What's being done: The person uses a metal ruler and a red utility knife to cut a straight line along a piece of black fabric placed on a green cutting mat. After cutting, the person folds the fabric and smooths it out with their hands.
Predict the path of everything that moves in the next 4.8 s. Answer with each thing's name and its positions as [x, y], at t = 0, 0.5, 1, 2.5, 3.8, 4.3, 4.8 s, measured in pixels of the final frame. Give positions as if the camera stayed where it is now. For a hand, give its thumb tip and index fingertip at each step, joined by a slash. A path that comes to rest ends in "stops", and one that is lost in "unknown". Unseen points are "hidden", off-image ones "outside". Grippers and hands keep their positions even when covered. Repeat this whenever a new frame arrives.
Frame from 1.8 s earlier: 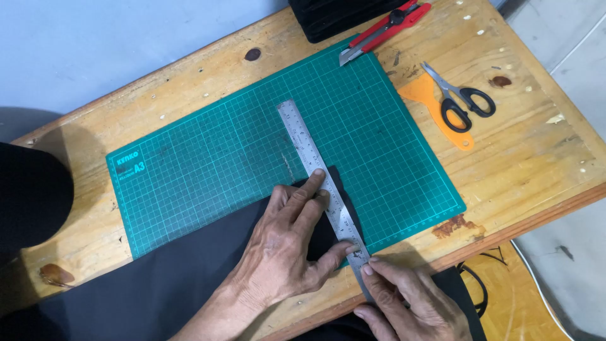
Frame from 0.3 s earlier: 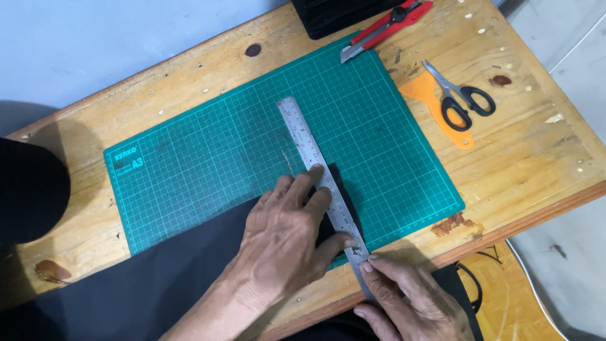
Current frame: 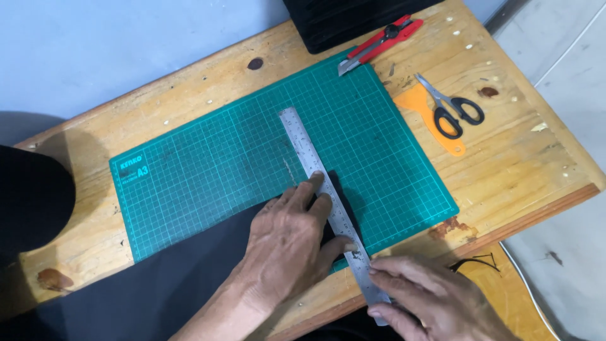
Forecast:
red utility knife: [381, 43] [373, 46] [364, 34] [352, 205] [341, 202] [338, 207] [347, 218]
left hand: [350, 246]/[330, 198] [348, 242]/[329, 202] [351, 241]/[326, 202] [345, 236]/[329, 200] [340, 232]/[330, 193] [341, 234]/[335, 188] [344, 239]/[331, 202]
right hand: [373, 309]/[370, 277] [393, 53]/[376, 42] [390, 20]/[386, 31] [351, 214]/[342, 174] [347, 219]/[337, 174] [345, 222]/[335, 176] [351, 234]/[342, 188]

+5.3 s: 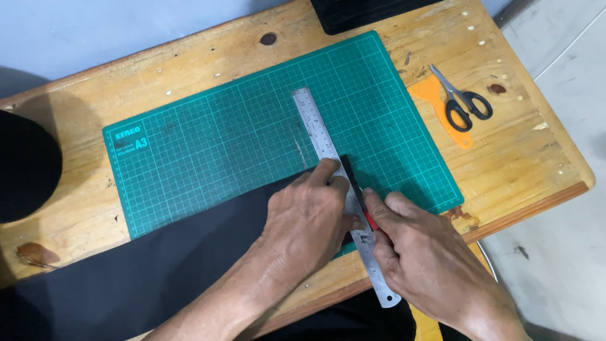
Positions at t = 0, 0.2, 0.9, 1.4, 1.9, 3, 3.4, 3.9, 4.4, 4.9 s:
red utility knife: [372, 223] [376, 232] [387, 259] [393, 275] [378, 204] [362, 197] [373, 221] [383, 254] [389, 271] [403, 240]
left hand: [355, 229]/[335, 198] [357, 228]/[337, 192] [350, 224]/[335, 196] [354, 224]/[336, 195] [354, 224]/[336, 193] [350, 219]/[342, 185] [350, 220]/[337, 194] [358, 224]/[336, 192] stops
right hand: [378, 237]/[364, 190] [377, 242]/[367, 200] [394, 278]/[382, 226] [402, 310]/[390, 241] [373, 208]/[364, 164] [363, 212]/[351, 172] [376, 237]/[363, 189] [389, 277]/[378, 219] [397, 304]/[387, 242] [394, 245]/[386, 200]

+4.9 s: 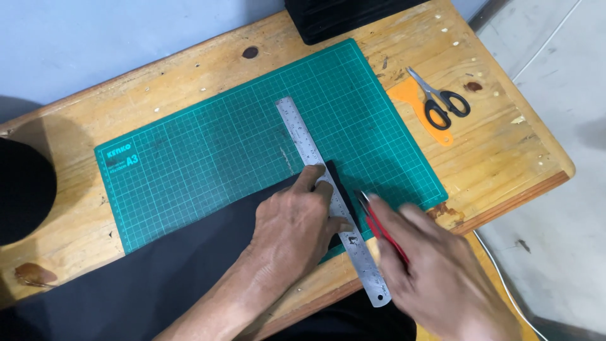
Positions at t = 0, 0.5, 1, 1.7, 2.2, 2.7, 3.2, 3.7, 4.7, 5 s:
metal ruler: [332, 196] [333, 197] [332, 197] [332, 197] [332, 196] [332, 197] [329, 201] [372, 139] stops
red utility knife: [387, 237] [346, 196] [347, 196] [353, 219] [405, 217] [374, 173] [416, 132] stops
long black fabric strip: [167, 272] [167, 273] [167, 273] [168, 272] [166, 275] [165, 275] [142, 286] [124, 290] [120, 276] [112, 286]
thin black fabric sliver: hidden hidden hidden hidden [382, 164] [392, 148] [392, 148] [393, 151] [397, 157] hidden
left hand: [349, 228]/[325, 192] [338, 222]/[325, 191] [341, 224]/[326, 191] [340, 223]/[323, 195] [347, 226]/[324, 195] [348, 228]/[323, 199] [307, 246]/[283, 185] [282, 251]/[261, 200] [268, 242]/[253, 194] [267, 247]/[252, 198]
right hand: [378, 242]/[369, 199] [349, 204]/[335, 164] [348, 204]/[336, 166] [360, 238]/[349, 193] [401, 227]/[391, 179] [381, 190]/[369, 167] [329, 241]/[318, 202] [347, 184]/[335, 153] [408, 179]/[407, 160] [457, 213]/[443, 213]

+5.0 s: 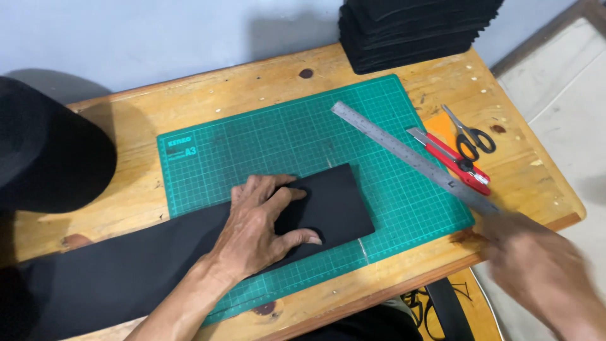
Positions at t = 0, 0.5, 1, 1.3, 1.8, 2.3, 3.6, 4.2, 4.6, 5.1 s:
metal ruler: [415, 159] [415, 159] [415, 159] [415, 159] [415, 159] [415, 159] [418, 147] [436, 143] [439, 143] [445, 143]
red utility knife: [452, 160] [452, 160] [452, 160] [452, 160] [452, 160] [452, 160] [452, 148] [470, 143] [474, 141] [481, 143]
long black fabric strip: [175, 258] [168, 261] [156, 260] [152, 264] [191, 256] [210, 247] [270, 233] [269, 240] [263, 244] [264, 243]
black-handled scissors: [466, 134] [466, 134] [466, 134] [466, 134] [466, 134] [466, 134] [466, 134] [479, 120] [487, 118] [494, 117]
left hand: [316, 241]/[304, 196] [315, 243]/[301, 191] [298, 248]/[285, 186] [289, 257]/[286, 198] [323, 251]/[319, 196] [345, 240]/[343, 191] [421, 234]/[410, 175] [402, 237]/[390, 176] [389, 241]/[378, 182] [392, 243]/[382, 183]
right hand: [477, 238]/[462, 238] [378, 222]/[374, 196] [357, 193]/[373, 173] [365, 195]/[359, 199] [388, 207]/[389, 202] [434, 190]/[423, 185] [448, 168]/[444, 157] [454, 164]/[460, 158] [460, 164]/[463, 156] [470, 194]/[473, 185]

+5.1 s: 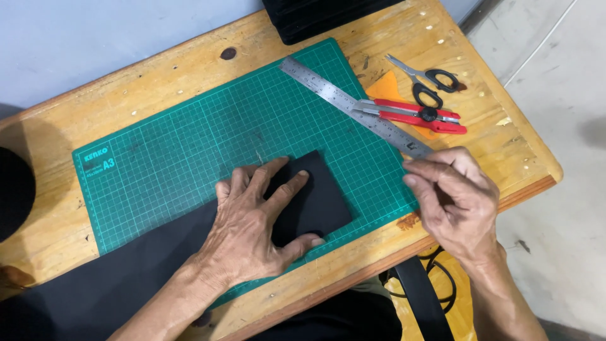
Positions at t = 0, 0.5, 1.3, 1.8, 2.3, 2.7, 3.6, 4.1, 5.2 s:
left hand: [320, 242]/[306, 175] [336, 243]/[329, 173] [333, 236]/[320, 162] [332, 235]/[322, 161] [332, 230]/[333, 168] [333, 229]/[333, 168] [333, 229]/[332, 168] [333, 230]/[334, 168] [335, 228]/[338, 179]
right hand: [408, 175]/[409, 165] [357, 213]/[352, 206] [350, 221]/[345, 204] [352, 219]/[346, 204] [362, 220]/[352, 205] [424, 167]/[418, 161] [408, 165]/[399, 157] [361, 202]/[357, 196] [359, 211]/[350, 201]

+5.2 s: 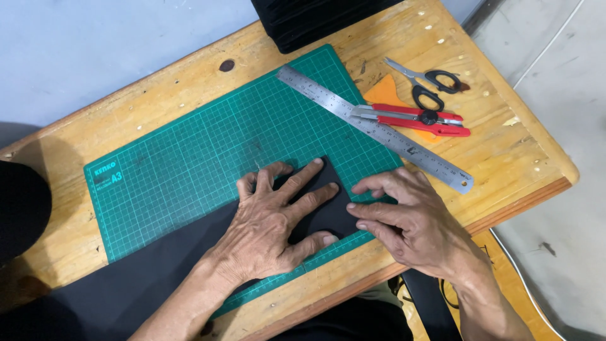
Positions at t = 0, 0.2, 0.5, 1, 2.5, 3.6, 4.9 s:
left hand: [332, 239]/[335, 189] [332, 240]/[336, 187] [332, 240]/[337, 187] [331, 241]/[338, 187] [331, 227]/[336, 189] [345, 230]/[340, 187] [342, 229]/[337, 186]
right hand: [357, 221]/[348, 211] [358, 221]/[349, 211] [358, 222]/[349, 211] [358, 222]/[350, 212] [365, 222]/[359, 222] [361, 227]/[359, 220] unknown

